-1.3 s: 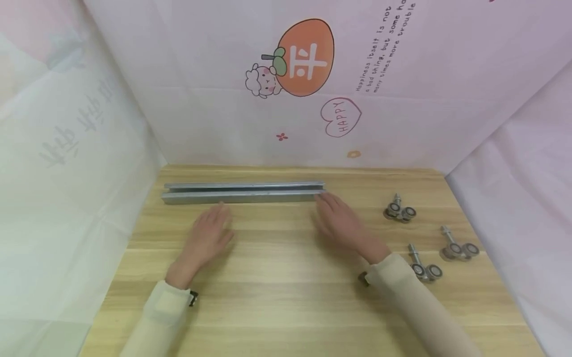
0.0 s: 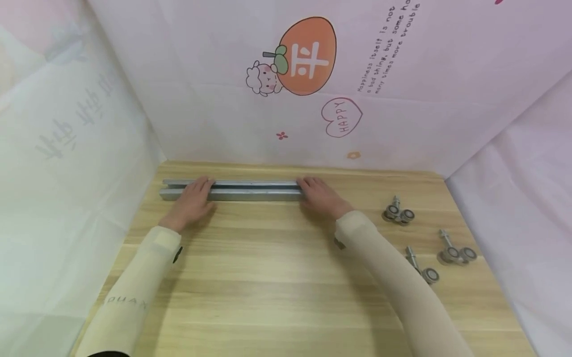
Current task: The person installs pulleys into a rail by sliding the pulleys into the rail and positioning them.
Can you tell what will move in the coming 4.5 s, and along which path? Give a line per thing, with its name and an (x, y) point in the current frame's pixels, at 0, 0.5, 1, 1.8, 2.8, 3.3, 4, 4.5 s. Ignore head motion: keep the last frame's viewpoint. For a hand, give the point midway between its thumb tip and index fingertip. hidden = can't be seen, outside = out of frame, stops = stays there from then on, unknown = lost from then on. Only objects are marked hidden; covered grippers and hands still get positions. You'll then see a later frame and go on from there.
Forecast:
silver metal channel rail: (244, 190) (243, 190) (243, 190) (251, 203) (258, 231) (260, 238) stops
left hand: (219, 192) (217, 189) (217, 189) (224, 202) (228, 228) (228, 236) (225, 239) (216, 238)
right hand: (304, 190) (306, 190) (306, 191) (317, 204) (328, 233) (330, 242) (330, 243) (353, 244)

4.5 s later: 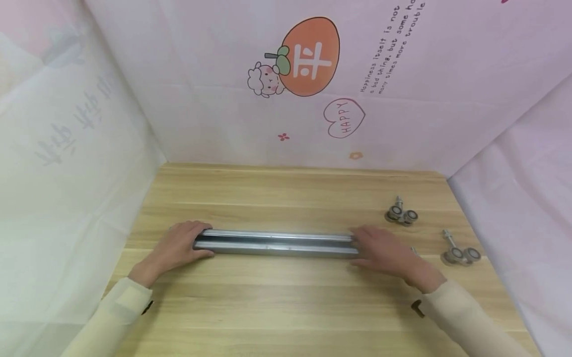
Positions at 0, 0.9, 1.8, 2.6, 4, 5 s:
metal roller pulley with bolt: (424, 272) (424, 272) (420, 272) (420, 273) (410, 261) (408, 261)
right hand: (356, 246) (413, 250) (412, 254) (415, 253) (417, 239) (422, 244)

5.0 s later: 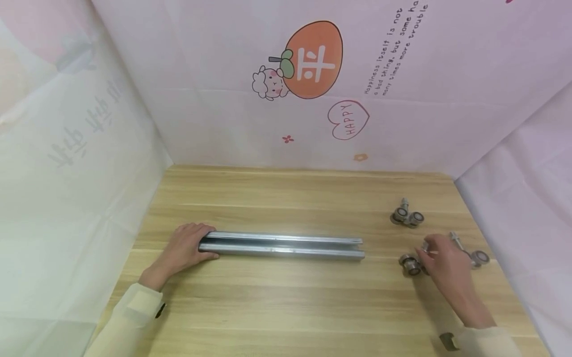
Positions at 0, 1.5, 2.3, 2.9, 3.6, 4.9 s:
metal roller pulley with bolt: (414, 263) (412, 264) (412, 263) (396, 256) (378, 252) (370, 249)
right hand: (428, 246) (424, 264) (424, 264) (408, 256) (389, 250) (379, 249)

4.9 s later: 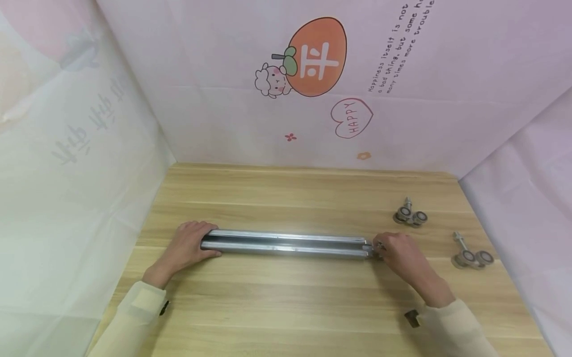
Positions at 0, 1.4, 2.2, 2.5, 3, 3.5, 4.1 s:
metal roller pulley with bolt: (373, 249) (366, 247) (359, 247) (356, 246) (350, 246) (342, 246) (336, 246)
right hand: (382, 249) (373, 246) (365, 246) (362, 246) (356, 247) (349, 247) (344, 247)

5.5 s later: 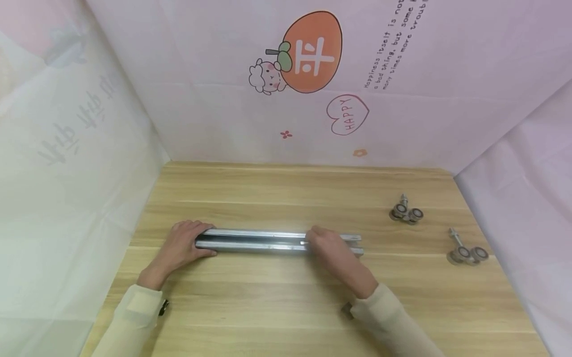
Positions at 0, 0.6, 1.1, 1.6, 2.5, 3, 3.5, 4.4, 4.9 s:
metal roller pulley with bolt: (308, 243) (302, 242) (296, 242) (294, 241) (288, 241) (284, 241) (281, 241) (273, 240) (270, 240)
right hand: (317, 244) (311, 243) (306, 242) (303, 240) (299, 240) (290, 240) (289, 239) (282, 239) (278, 239)

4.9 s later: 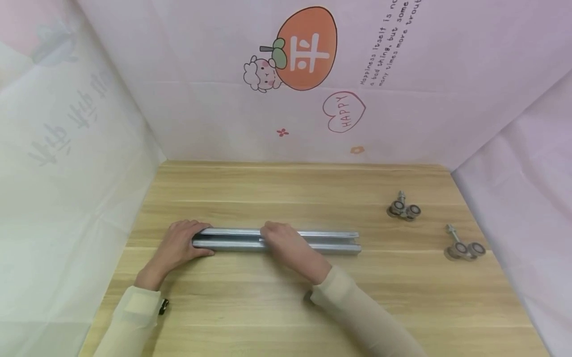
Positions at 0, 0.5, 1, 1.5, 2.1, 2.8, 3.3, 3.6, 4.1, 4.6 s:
left hand: (218, 241) (218, 241) (220, 239) (237, 232) (276, 233) (280, 237) (279, 238) (276, 239) stops
right hand: (275, 238) (276, 234) (319, 232) (325, 237) (325, 242) stops

